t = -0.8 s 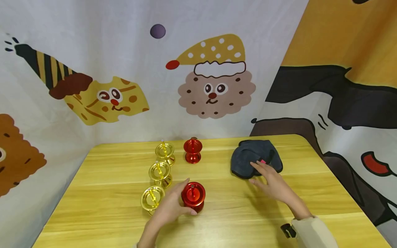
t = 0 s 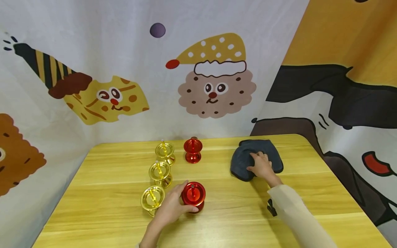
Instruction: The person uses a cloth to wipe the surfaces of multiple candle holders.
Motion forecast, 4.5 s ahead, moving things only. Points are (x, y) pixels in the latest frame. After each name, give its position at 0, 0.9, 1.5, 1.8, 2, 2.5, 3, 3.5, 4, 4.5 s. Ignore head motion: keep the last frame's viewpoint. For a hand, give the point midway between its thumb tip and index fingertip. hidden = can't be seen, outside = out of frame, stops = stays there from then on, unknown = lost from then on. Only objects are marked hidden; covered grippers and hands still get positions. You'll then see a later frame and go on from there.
dark gray cloth: (256, 158) (256, 156) (235, 172) (226, 181) (225, 181) (224, 185) (220, 183) (217, 182) (227, 185) (222, 189)
red metallic candle holder: (194, 196) (194, 196) (206, 183) (206, 184) (204, 185) (205, 188) (206, 187) (207, 189) (208, 189) (205, 189)
left hand: (194, 194) (195, 195) (209, 181) (212, 183) (212, 184) (215, 185) (214, 185) (217, 190) (212, 187) (214, 185)
right hand: (250, 161) (265, 151) (246, 163) (233, 174) (230, 175) (219, 180) (217, 182) (219, 185) (233, 174) (219, 183)

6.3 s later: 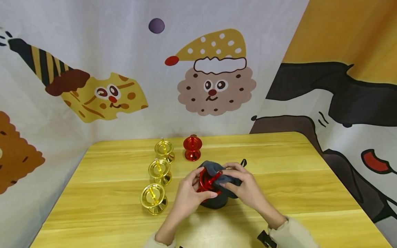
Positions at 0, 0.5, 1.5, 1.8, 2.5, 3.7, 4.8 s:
dark gray cloth: (220, 185) (222, 185) (221, 186) (221, 185) (216, 191) (217, 192) (222, 187)
red metallic candle holder: (207, 183) (208, 187) (207, 183) (206, 186) (201, 179) (201, 181) (211, 174)
right hand: (221, 180) (223, 180) (223, 173) (219, 174) (216, 182) (217, 183) (225, 173)

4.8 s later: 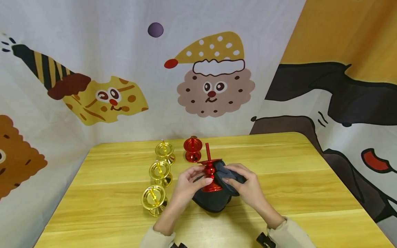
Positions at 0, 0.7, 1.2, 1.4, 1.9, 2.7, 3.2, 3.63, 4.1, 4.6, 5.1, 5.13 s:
dark gray cloth: (222, 187) (220, 188) (224, 190) (221, 192) (224, 191) (221, 192) (225, 194) (225, 192) (238, 180) (245, 178) stops
red metallic candle holder: (210, 174) (209, 175) (209, 178) (209, 179) (211, 180) (209, 181) (212, 184) (210, 185) (198, 190) (195, 194) stops
left hand: (210, 173) (214, 181) (212, 183) (213, 184) (215, 184) (212, 184) (208, 182) (207, 177) (196, 186) (193, 193) (190, 186) (190, 184)
right hand: (225, 174) (219, 178) (221, 179) (220, 180) (222, 179) (220, 181) (222, 182) (222, 183) (251, 166) (261, 166) (258, 169) (258, 169)

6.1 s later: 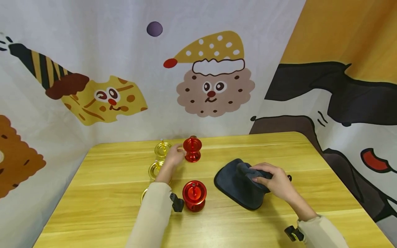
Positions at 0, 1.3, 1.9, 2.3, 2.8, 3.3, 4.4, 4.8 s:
dark gray cloth: (243, 183) (243, 184) (243, 168) (233, 175) (227, 176) (228, 180) (240, 176) (230, 180)
red metallic candle holder: (192, 149) (192, 147) (216, 161) (219, 170) (217, 171) (217, 174) (223, 173) (219, 176)
left hand: (186, 148) (187, 143) (207, 157) (214, 165) (214, 167) (217, 169) (216, 167) (219, 165)
right hand: (253, 175) (253, 176) (253, 155) (236, 164) (227, 169) (228, 170) (243, 161) (231, 171)

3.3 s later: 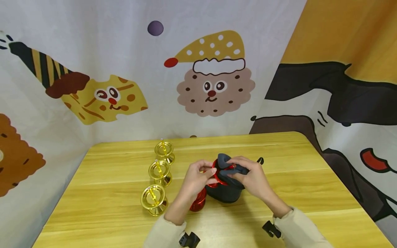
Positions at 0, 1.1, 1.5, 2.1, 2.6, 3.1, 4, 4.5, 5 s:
dark gray cloth: (228, 179) (240, 175) (230, 179) (233, 179) (240, 176) (232, 181) (232, 180) (232, 184) (233, 186)
red metallic candle holder: (218, 174) (223, 172) (220, 176) (221, 175) (223, 171) (220, 175) (222, 185) (219, 178) (220, 185)
left hand: (217, 169) (216, 166) (219, 165) (221, 169) (218, 170) (217, 171) (220, 175) (220, 173) (219, 178)
right hand: (228, 170) (243, 161) (231, 170) (235, 167) (244, 162) (235, 176) (235, 177) (233, 176) (234, 180)

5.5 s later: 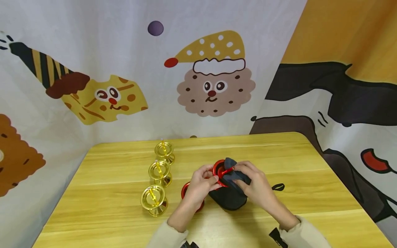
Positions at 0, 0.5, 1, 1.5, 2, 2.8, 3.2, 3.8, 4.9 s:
dark gray cloth: (232, 185) (233, 185) (239, 179) (234, 185) (234, 184) (237, 182) stops
red metallic candle holder: (221, 174) (221, 173) (221, 178) (222, 171) (224, 166) (224, 170) stops
left hand: (219, 173) (220, 173) (216, 170) (217, 161) (219, 162) (229, 175) (227, 177) (228, 176) (226, 173)
right hand: (235, 177) (235, 175) (244, 168) (241, 173) stops

